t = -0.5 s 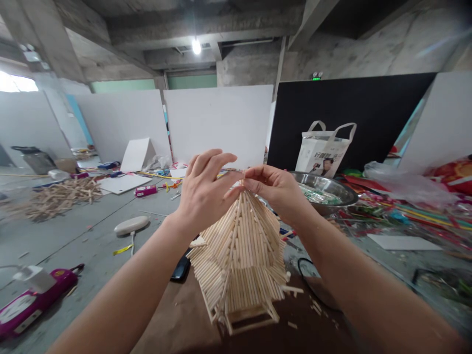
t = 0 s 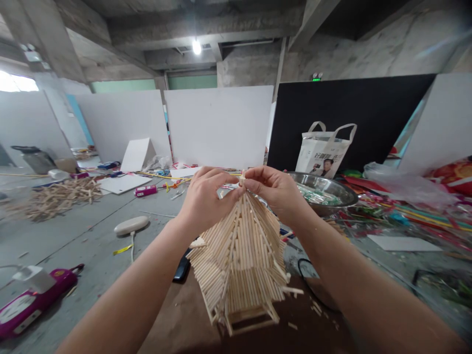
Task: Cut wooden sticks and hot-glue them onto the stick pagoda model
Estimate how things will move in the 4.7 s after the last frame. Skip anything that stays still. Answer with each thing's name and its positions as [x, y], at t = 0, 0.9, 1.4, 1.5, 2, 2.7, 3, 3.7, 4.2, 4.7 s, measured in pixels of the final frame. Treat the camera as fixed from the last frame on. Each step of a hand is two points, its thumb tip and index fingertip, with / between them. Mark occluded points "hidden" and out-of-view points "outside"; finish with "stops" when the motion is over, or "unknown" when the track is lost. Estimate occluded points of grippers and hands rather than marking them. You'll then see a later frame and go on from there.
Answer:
wooden stick pagoda model: [240, 258] [240, 258] [240, 258] [240, 258] [240, 258] [240, 258] [241, 256] [235, 252] [229, 253] [227, 249]
left hand: [243, 189]/[239, 183] [243, 187]/[242, 183] [243, 184]/[241, 183] [242, 184]/[242, 183] [238, 187]/[237, 182] [224, 288]/[234, 219] [230, 280]/[237, 221] [196, 244]/[202, 203] [189, 232]/[201, 209] [190, 221]/[200, 206]
right hand: [244, 181]/[245, 178] [244, 182]/[245, 179] [245, 180]/[243, 177] [244, 179]/[243, 177] [256, 177]/[248, 174] [287, 232]/[275, 206] [283, 225]/[275, 214] [287, 232]/[281, 229] [279, 251]/[275, 251] [297, 247]/[296, 253]

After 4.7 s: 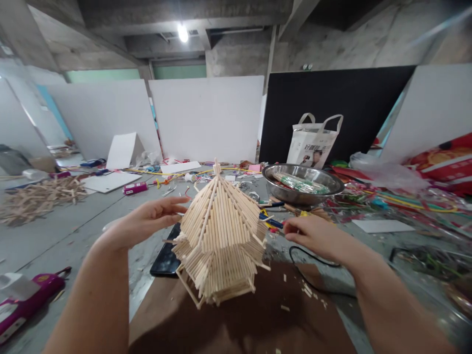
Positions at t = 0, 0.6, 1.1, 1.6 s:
left hand: [182, 216]/[192, 200] [164, 207]/[167, 197] [247, 269]/[267, 254] [250, 269]/[264, 268]
right hand: [288, 235]/[288, 240] [292, 270]/[288, 276] [266, 273]/[264, 287] [272, 264]/[268, 271]

